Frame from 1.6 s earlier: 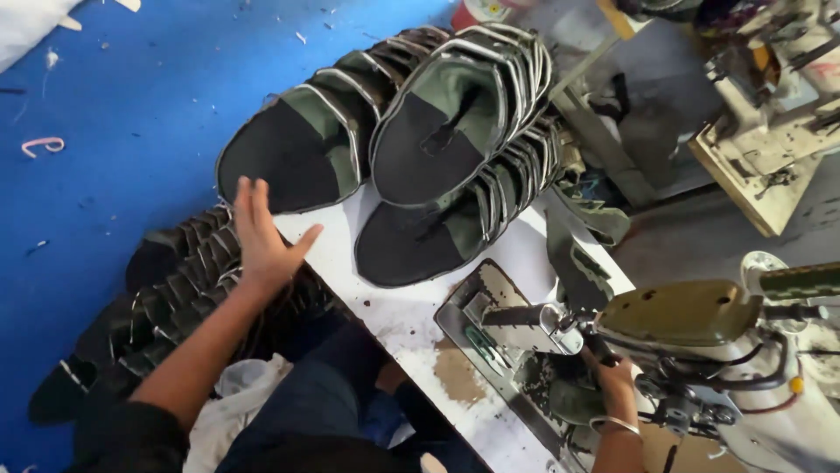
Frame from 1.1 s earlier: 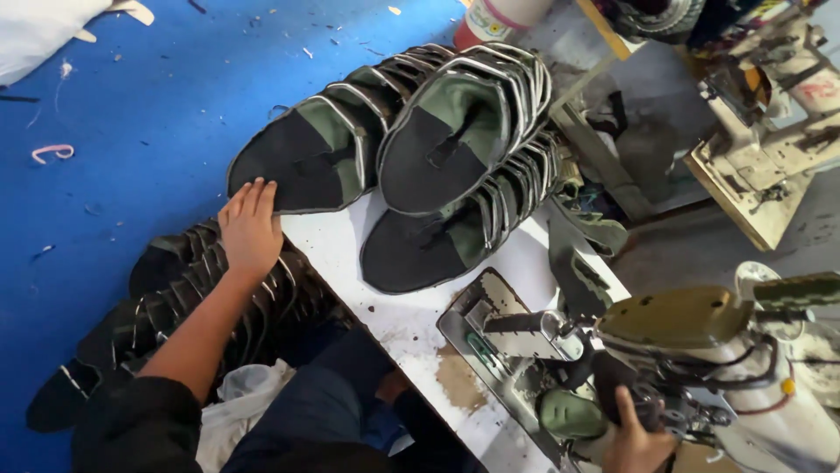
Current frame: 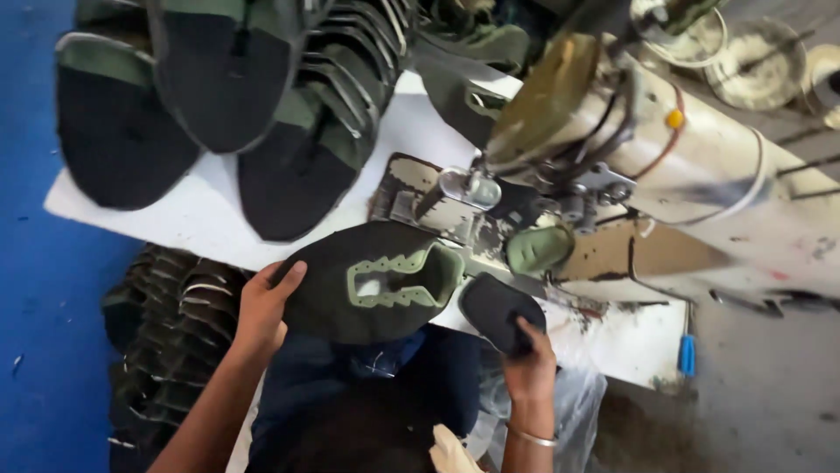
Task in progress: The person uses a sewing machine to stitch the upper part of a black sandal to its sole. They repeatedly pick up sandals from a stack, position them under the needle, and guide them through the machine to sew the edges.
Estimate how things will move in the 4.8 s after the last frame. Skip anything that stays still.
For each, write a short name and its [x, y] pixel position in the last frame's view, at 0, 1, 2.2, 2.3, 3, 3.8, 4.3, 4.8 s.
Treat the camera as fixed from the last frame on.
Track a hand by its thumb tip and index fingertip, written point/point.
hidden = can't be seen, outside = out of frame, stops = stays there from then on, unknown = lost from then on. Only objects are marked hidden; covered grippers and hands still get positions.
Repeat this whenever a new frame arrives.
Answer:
black and green shoe upper: [367, 282] [376, 279] [383, 285] [384, 285] [447, 230] [445, 206] [449, 198] [454, 200]
black padded shoe tongue: [501, 313] [426, 297] [419, 300] [419, 301] [488, 261] [481, 223] [486, 203] [489, 209]
left hand: [298, 269]/[303, 262] [329, 280]/[359, 274] [341, 290]/[363, 286] [340, 287]/[363, 282] [407, 226]/[422, 219] [430, 231]/[430, 216] [444, 223]/[441, 210] [444, 221]/[442, 207]
right hand: [529, 328]/[525, 313] [442, 303]/[433, 287] [432, 297]/[420, 285] [436, 295]/[422, 286] [528, 254]/[501, 247] [546, 229]/[523, 219] [663, 286]/[674, 294] [678, 285]/[694, 293]

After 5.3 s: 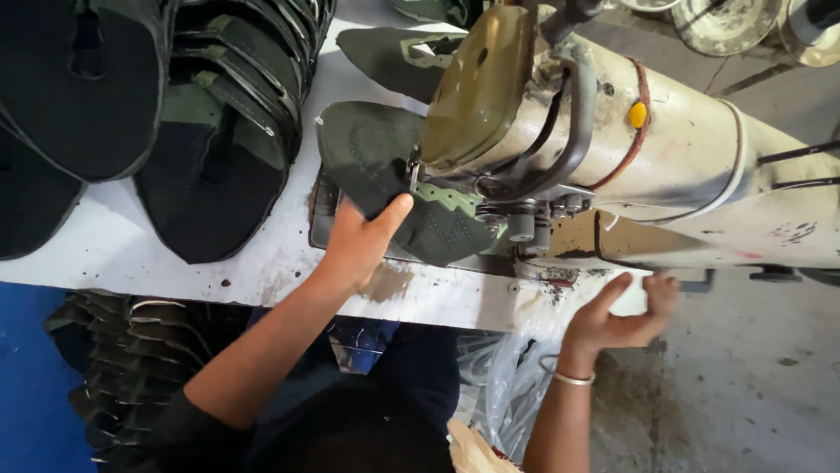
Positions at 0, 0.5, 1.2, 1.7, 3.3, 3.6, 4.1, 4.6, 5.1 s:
black and green shoe upper: [407, 184] [420, 181] [393, 146] [374, 88] [380, 78] stops
black and green shoe upper: [210, 176] [210, 176] [210, 176] [210, 176] [210, 176] [210, 176] [201, 195] [328, 292] [336, 300]
black padded shoe tongue: hidden hidden hidden hidden [447, 278] [453, 282] [451, 296] [459, 302] [398, 310]
left hand: [405, 202]/[402, 180] [413, 199]/[409, 177] [391, 155]/[394, 149] [371, 102]/[362, 96] unknown
right hand: [637, 276]/[654, 280] outside outside outside [452, 294]/[466, 269] [452, 302]/[461, 276] [462, 309]/[462, 284] [476, 308]/[473, 287] [415, 312]/[405, 300]

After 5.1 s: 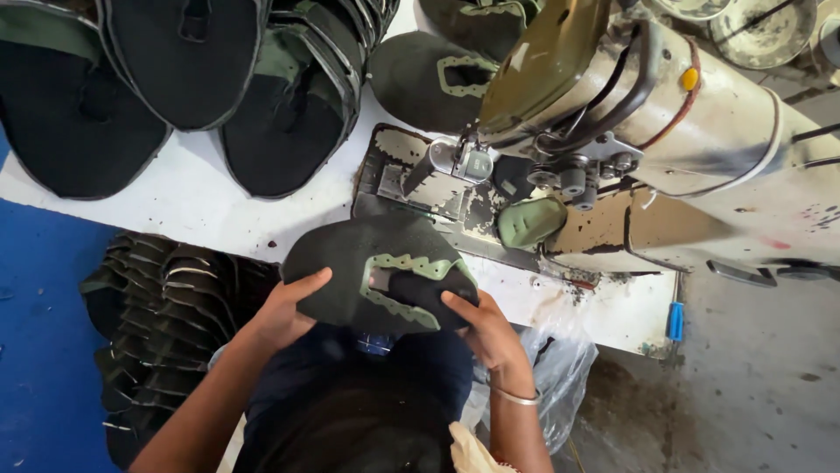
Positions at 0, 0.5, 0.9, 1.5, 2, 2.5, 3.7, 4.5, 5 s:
black and green shoe upper: [375, 276] [380, 278] [381, 277] [390, 275] [457, 230] [459, 157] [459, 160] [464, 160] [468, 157]
black padded shoe tongue: [430, 293] [422, 292] [423, 292] [427, 291] [489, 268] [482, 195] [480, 184] hidden hidden
left hand: [324, 270]/[347, 258] [335, 282]/[359, 276] [341, 284]/[364, 281] [347, 279]/[367, 270] [407, 239]/[424, 229] [419, 156]/[431, 146] [439, 204]/[435, 184] [449, 187]/[440, 161] [449, 183]/[436, 155]
right hand: [447, 295]/[437, 285] [440, 290]/[429, 276] [438, 287]/[426, 271] [461, 274]/[438, 271] [539, 261]/[517, 248] [561, 186]/[535, 179] [655, 274]/[667, 274] [693, 274]/[705, 275] outside

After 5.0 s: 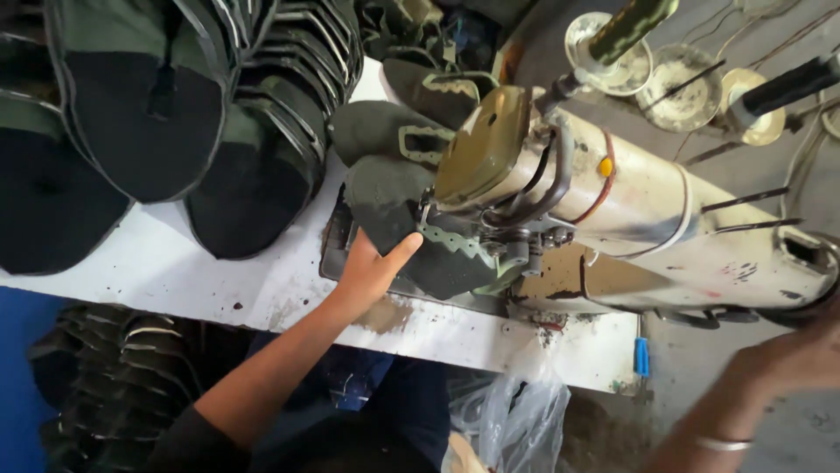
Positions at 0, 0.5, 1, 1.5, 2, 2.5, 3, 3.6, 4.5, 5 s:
black and green shoe upper: [423, 229] [417, 239] [433, 132] [431, 139] stops
black and green shoe upper: [144, 92] [144, 92] [144, 92] [144, 92] [144, 92] [133, 97] [356, 319] [381, 334] [365, 332] [373, 330]
black padded shoe tongue: hidden hidden hidden hidden [500, 221] [478, 314] [488, 338] [462, 332] [417, 355] [406, 355]
sewing machine handwheel: [814, 296] [839, 297] outside [839, 278] hidden hidden hidden hidden hidden hidden
left hand: [412, 236]/[400, 209] [401, 224]/[410, 218] [440, 156]/[439, 157] [372, 200]/[352, 178] [300, 279]/[294, 269] [125, 203]/[122, 172] [274, 303]/[283, 298] [338, 322]/[353, 302] [322, 337]/[347, 319] [335, 336]/[356, 321]
right hand: [832, 301]/[822, 294] outside outside [728, 295]/[738, 302] [485, 223]/[512, 231] [501, 324]/[497, 306] [509, 336]/[501, 318] [455, 326]/[459, 315] [427, 349]/[421, 321] [423, 350]/[421, 315]

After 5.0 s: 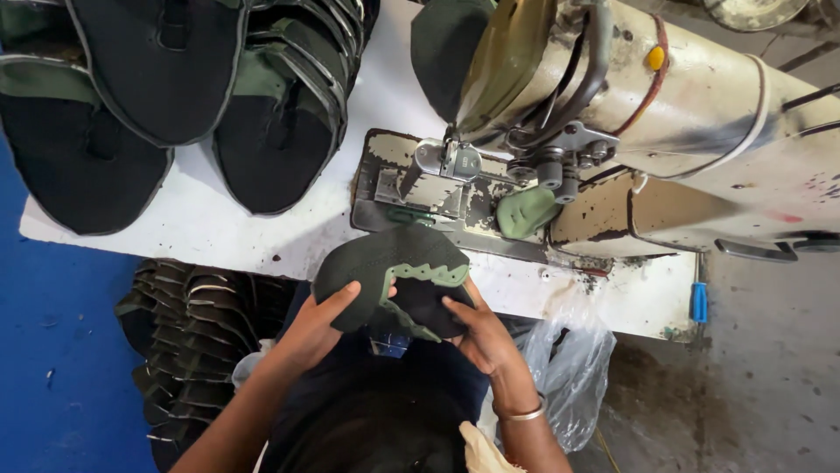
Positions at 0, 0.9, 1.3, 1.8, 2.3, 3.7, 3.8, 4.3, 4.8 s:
black and green shoe upper: [394, 280] [396, 282] [368, 264] [381, 278] [382, 283] [438, 193] [438, 194] [434, 192] [440, 183]
black padded shoe tongue: [430, 306] [418, 299] [476, 295] [428, 297] [416, 296] [479, 217] [480, 219] [472, 208] [474, 192]
left hand: [355, 285]/[377, 272] [346, 270]/[360, 257] [325, 260]/[349, 248] [338, 276]/[361, 268] [341, 285]/[362, 279] [414, 181]/[423, 167] [415, 180]/[423, 166] [419, 204]/[420, 181] [426, 202]/[424, 183]
right hand: [447, 300]/[445, 267] [444, 303]/[444, 285] [487, 299]/[485, 286] [446, 292]/[434, 281] [434, 286]/[419, 274] [558, 203]/[537, 190] [559, 208]/[542, 194] [546, 197]/[524, 185] [674, 246]/[694, 246]

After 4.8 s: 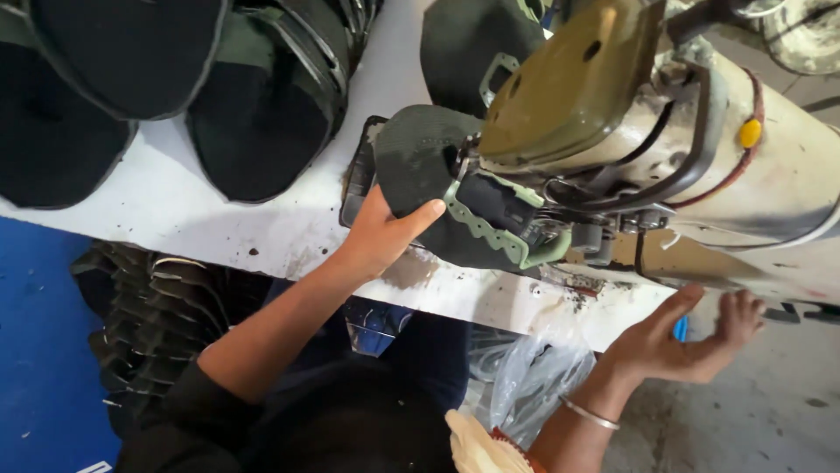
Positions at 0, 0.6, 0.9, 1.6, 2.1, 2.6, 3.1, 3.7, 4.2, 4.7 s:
black and green shoe upper: [459, 191] [470, 186] [483, 187] [495, 172] [484, 171] [472, 106] [477, 71] [458, 66] stops
black and green shoe upper: [129, 47] [129, 47] [129, 47] [129, 47] [129, 47] [129, 47] [129, 47] [129, 47] [129, 47] [51, 27]
green and black shoe tongue: [540, 236] [540, 236] [540, 236] [540, 236] [540, 236] [540, 236] [540, 236] [540, 236] [542, 210] [497, 308]
left hand: [439, 207]/[439, 185] [442, 209]/[439, 187] [452, 193]/[445, 157] [459, 185]/[451, 153] [449, 151]/[457, 149] [473, 88]/[489, 82] [482, 51]/[504, 66] [393, 111]/[390, 103] [318, 215]/[310, 196] [58, 143]/[48, 117]
right hand: [704, 294]/[726, 298] [701, 287]/[705, 297] [717, 281]/[719, 294] outside outside unknown

